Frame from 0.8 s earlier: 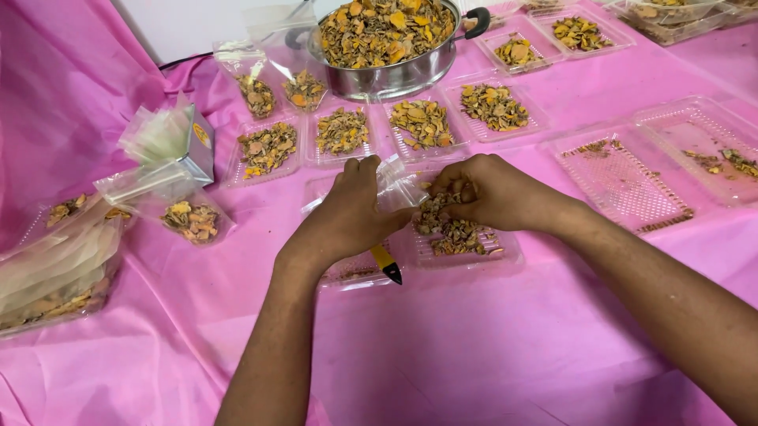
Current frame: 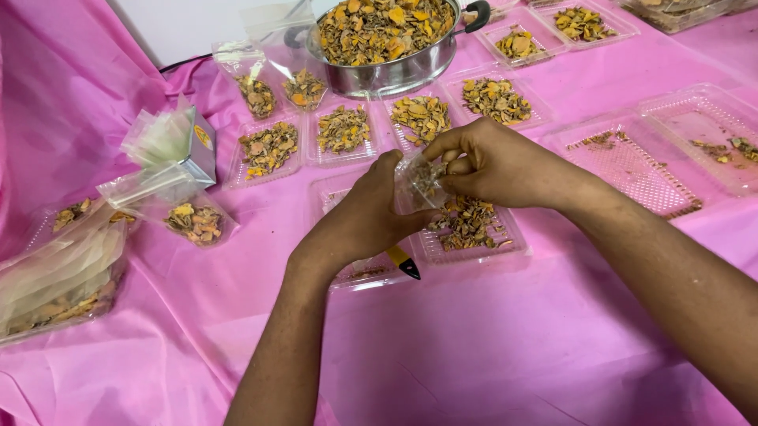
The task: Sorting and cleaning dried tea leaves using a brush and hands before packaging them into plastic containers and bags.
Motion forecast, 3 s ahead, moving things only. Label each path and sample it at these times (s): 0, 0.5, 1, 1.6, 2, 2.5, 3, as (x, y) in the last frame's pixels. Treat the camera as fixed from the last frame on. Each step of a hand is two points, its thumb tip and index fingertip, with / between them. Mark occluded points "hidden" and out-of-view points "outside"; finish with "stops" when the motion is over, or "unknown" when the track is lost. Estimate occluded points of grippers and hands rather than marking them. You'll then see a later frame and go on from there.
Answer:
small clear zip bag: (416, 186) (418, 180) (388, 170) (395, 176) (394, 175) (396, 178) (404, 177)
handful of dried leaves: (429, 178) (406, 198) hidden hidden hidden hidden hidden
handful of dried leaves: hidden hidden (441, 195) (438, 223) (452, 188) (419, 172) (407, 181)
left hand: (441, 221)/(405, 157) (441, 209)/(399, 145) (412, 190)/(368, 134) (419, 195)/(371, 139) (415, 198)/(372, 141) (418, 200)/(380, 146) (420, 203)/(395, 163)
right hand: (449, 192)/(421, 174) (439, 173)/(428, 172) (442, 223)/(433, 185) (429, 233)/(429, 234) (437, 213)/(427, 206) (412, 154)/(390, 163) (406, 163)/(405, 159)

